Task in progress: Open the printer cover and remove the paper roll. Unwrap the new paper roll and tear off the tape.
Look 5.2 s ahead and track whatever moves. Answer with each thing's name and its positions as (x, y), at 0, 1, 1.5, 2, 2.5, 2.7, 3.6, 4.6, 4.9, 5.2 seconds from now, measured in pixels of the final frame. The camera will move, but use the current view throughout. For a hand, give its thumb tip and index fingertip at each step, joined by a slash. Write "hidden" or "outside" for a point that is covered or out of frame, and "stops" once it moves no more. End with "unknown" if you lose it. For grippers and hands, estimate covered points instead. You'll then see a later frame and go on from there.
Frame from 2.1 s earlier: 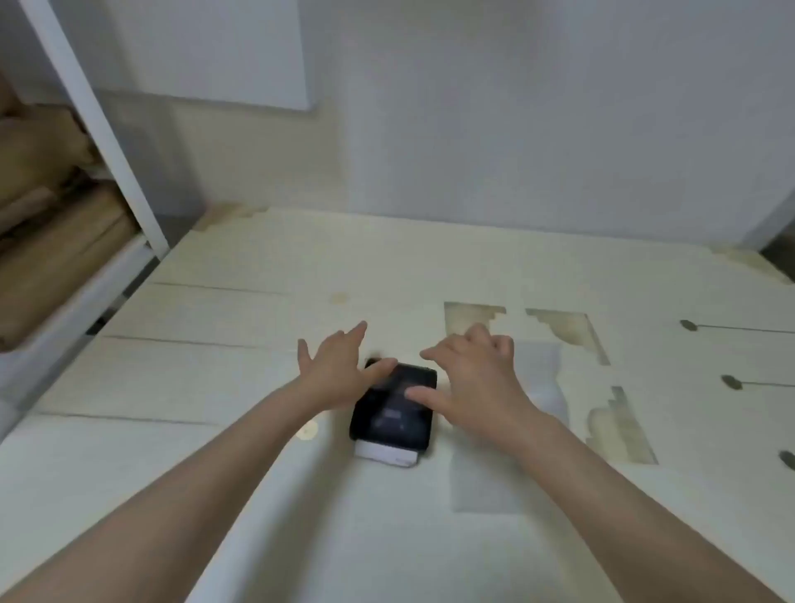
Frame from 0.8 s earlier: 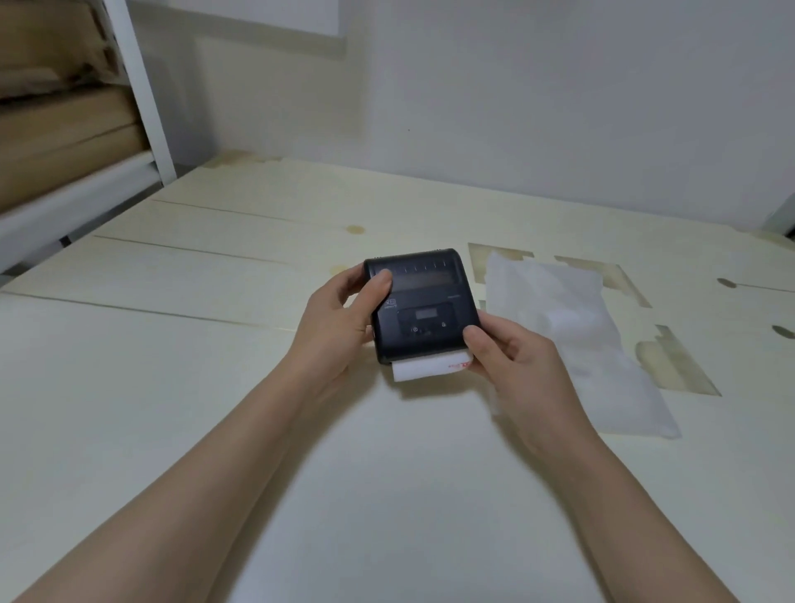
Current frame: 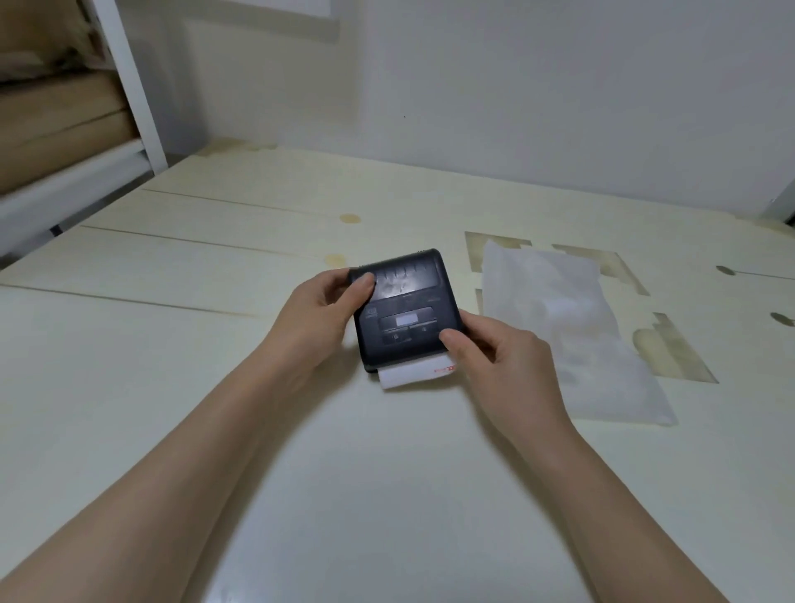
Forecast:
black portable printer: (405, 308) (409, 302) (407, 293) (419, 298) (436, 310) (433, 319) (404, 302) stops
white paper slip with red print: (416, 372) (406, 342) (406, 342) (430, 331) (552, 331) (538, 318) (743, 384) outside stops
translucent white packaging bag: (569, 329) (569, 329) (569, 329) (569, 329) (569, 329) (569, 329) (564, 319) (578, 312) (607, 320) (608, 318)
left hand: (369, 274)/(378, 281) (328, 287)/(338, 238) (352, 302)/(347, 241) (391, 296)/(346, 228) (429, 228)/(402, 194) (431, 258)/(423, 237) (603, 394)/(606, 379) (660, 369)/(642, 369) (578, 328)/(562, 330) (558, 329)/(542, 332)
right hand: (450, 331)/(440, 325) (484, 275)/(498, 246) (426, 313)/(447, 264) (441, 341)/(432, 337) (560, 325)/(544, 322) (546, 315)/(527, 312) (706, 410)/(683, 387) (682, 381)/(673, 385) (728, 387)/(724, 390) (726, 386)/(720, 387)

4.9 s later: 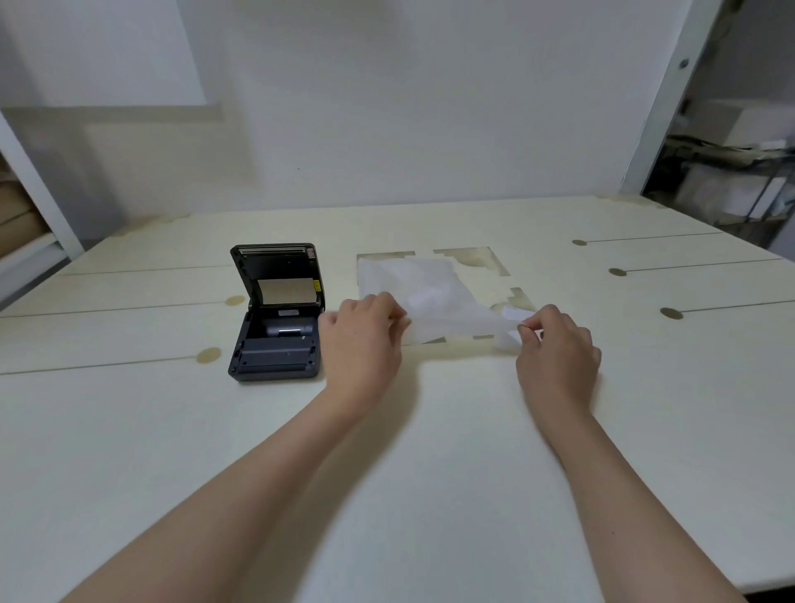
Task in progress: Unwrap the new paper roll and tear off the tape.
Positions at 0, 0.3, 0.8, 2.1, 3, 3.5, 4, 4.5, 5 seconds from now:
translucent white packaging bag: (425, 298) (422, 297) (419, 324) (407, 281) stops
white thermal paper roll: hidden hidden hidden (432, 323) (438, 330) (423, 299) (404, 307) (400, 312) (393, 316)
left hand: (402, 309)/(395, 314) (384, 313)/(377, 318) (401, 281)/(357, 274) (434, 345)/(417, 307) (448, 360)/(414, 294) (428, 319)/(402, 266) (388, 307)/(393, 287) (386, 310)/(392, 290) (379, 303)/(384, 296)
right hand: (531, 329)/(528, 333) (531, 329)/(527, 331) (461, 286)/(487, 281) (440, 323)/(443, 302) (438, 338)/(435, 316) (420, 315)/(417, 269) (413, 307)/(410, 292) (412, 304)/(406, 306) (411, 307)/(404, 315)

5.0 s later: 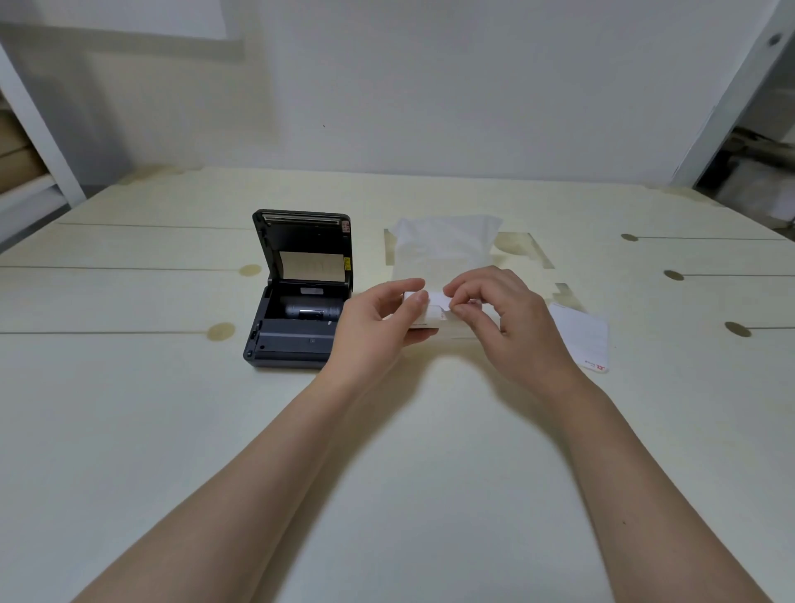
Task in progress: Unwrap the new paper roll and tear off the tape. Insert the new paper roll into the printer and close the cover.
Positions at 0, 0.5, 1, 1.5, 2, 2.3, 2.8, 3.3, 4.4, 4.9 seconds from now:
white thermal paper roll: (437, 310) (430, 308) (417, 290) (411, 295) (404, 300) (327, 285) (299, 296) (302, 307) (305, 324) (303, 332)
small white tape piece: (441, 307) (442, 310) (464, 299) (467, 337) stops
left hand: (423, 293)/(427, 284) (414, 287)/(418, 279) (392, 276)/(396, 268) (387, 283)/(389, 272) (378, 285)/(383, 271) (306, 274)/(314, 258) (286, 302)/(289, 273) (289, 301)/(298, 285) (312, 359)/(297, 300) (279, 342)/(303, 304)
right hand: (460, 302)/(452, 310) (460, 304)/(452, 310) (471, 289)/(463, 297) (471, 328)/(466, 337) (449, 298)/(466, 278) (345, 301)/(346, 257) (313, 304)/(319, 272) (321, 303)/(314, 302) (333, 340)/(326, 354) (323, 361)/(326, 369)

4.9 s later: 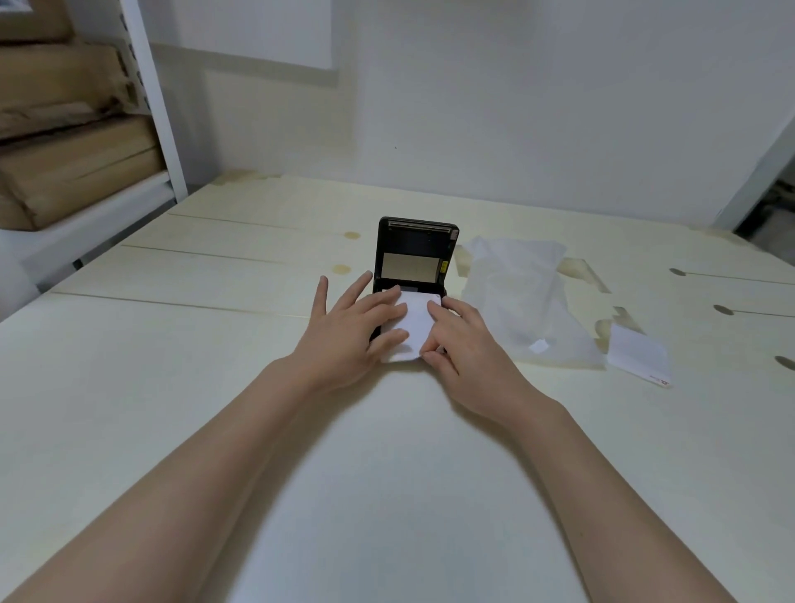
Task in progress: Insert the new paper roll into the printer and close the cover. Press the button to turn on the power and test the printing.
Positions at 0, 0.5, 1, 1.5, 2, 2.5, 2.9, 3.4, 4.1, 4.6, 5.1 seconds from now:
black portable printer: (412, 288) (410, 289) (405, 305) (406, 306) (403, 315) (424, 274) (390, 292) (391, 287) (408, 278) (403, 289) (395, 290)
white thermal paper roll: (414, 323) (411, 324) (414, 355) (414, 355) (386, 361) (373, 259) (360, 250) (349, 252) (372, 302) (408, 334) (397, 335)
left hand: (404, 328)/(407, 301) (408, 337)/(371, 253) (415, 344)/(361, 236) (404, 320)/(403, 291) (375, 319)/(385, 295) (382, 283)/(374, 280) (354, 275)/(356, 258) (349, 263)/(350, 265) (362, 284)/(373, 295) (395, 302)/(385, 270) (388, 310)/(369, 267)
right hand: (428, 351)/(427, 358) (449, 232)/(449, 196) (419, 330)/(405, 306) (428, 305)/(412, 296) (408, 283)/(430, 278) (439, 270)/(447, 255) (429, 297)/(410, 271) (435, 277)/(419, 263) (440, 276)/(436, 275) (440, 283)/(422, 276) (418, 302)/(419, 273)

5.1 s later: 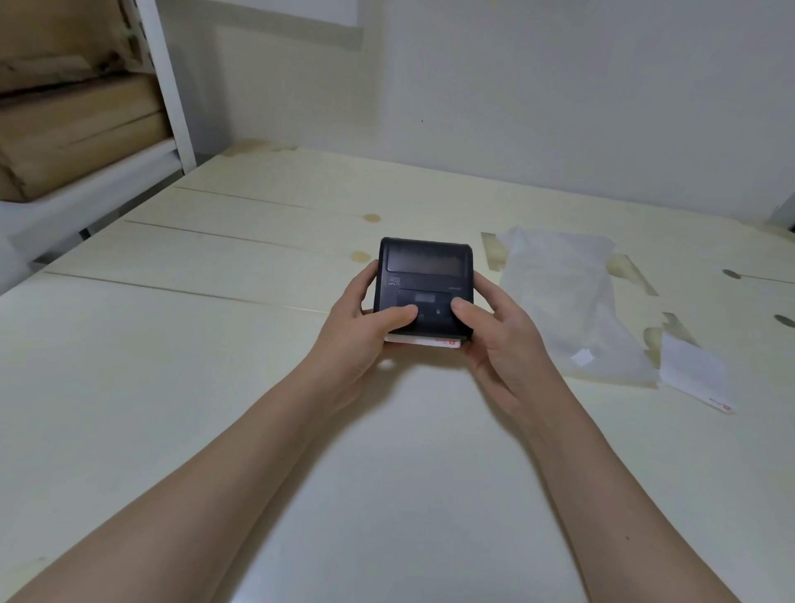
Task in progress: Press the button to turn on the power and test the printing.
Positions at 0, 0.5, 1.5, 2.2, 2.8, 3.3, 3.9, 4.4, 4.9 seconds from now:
black portable printer: (425, 288) (426, 286) (426, 287) (426, 287) (429, 285) (431, 285) (430, 284) (422, 279) (404, 282)
white thermal paper roll: (425, 341) (426, 340) (426, 340) (426, 341) (429, 339) (429, 338) (428, 337) (418, 343) (412, 351)
left hand: (418, 313)/(395, 259) (416, 317)/(391, 255) (416, 316)/(391, 254) (417, 316)/(391, 254) (417, 305)/(395, 250) (395, 282)/(404, 249) (395, 285)/(395, 254) (392, 273)/(392, 252) (379, 272)/(369, 252)
right hand: (451, 305)/(453, 269) (451, 305)/(455, 266) (450, 307)/(455, 266) (449, 310)/(457, 268) (449, 314)/(462, 268) (451, 313)/(466, 266) (449, 314)/(463, 267) (458, 294)/(456, 272) (456, 297)/(472, 277)

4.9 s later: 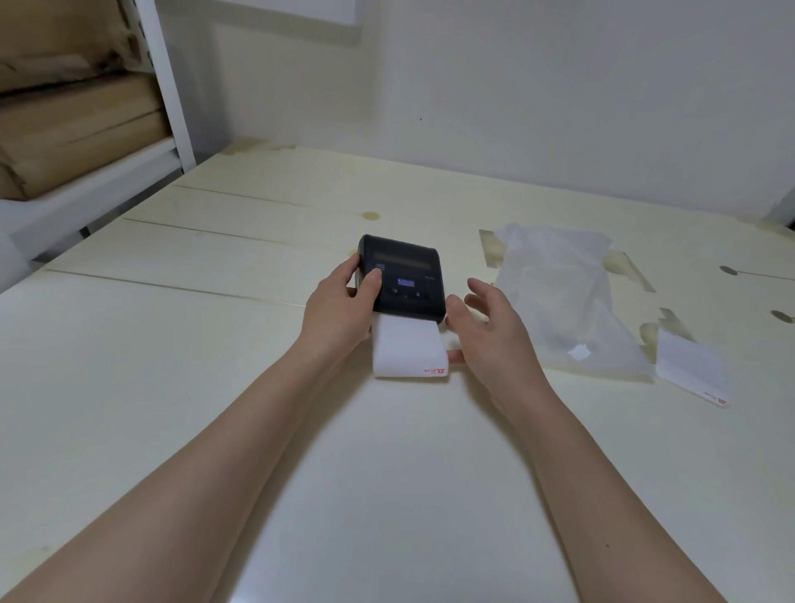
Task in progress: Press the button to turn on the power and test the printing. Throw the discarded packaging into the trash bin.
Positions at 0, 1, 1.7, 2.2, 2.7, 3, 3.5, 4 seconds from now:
black portable printer: (402, 279) (385, 278) (385, 278) (385, 278) (385, 278) (385, 278) (385, 278) hidden
white paper slip with red print: (692, 366) (692, 366) (716, 312) (613, 352) outside outside outside hidden
translucent white packaging bag: (563, 300) (563, 300) (564, 306) (556, 325) outside outside outside outside
small white tape piece: (579, 352) (579, 352) (583, 355) hidden hidden hidden hidden outside
left hand: (376, 268)/(367, 248) (571, 326)/(564, 285) (531, 314)/(509, 254) (563, 343)/(550, 267) outside/(759, 285) outside outside outside
right hand: (452, 293)/(469, 273) (687, 358)/(732, 355) (734, 325)/(723, 298) (620, 365)/(670, 332) outside outside outside outside

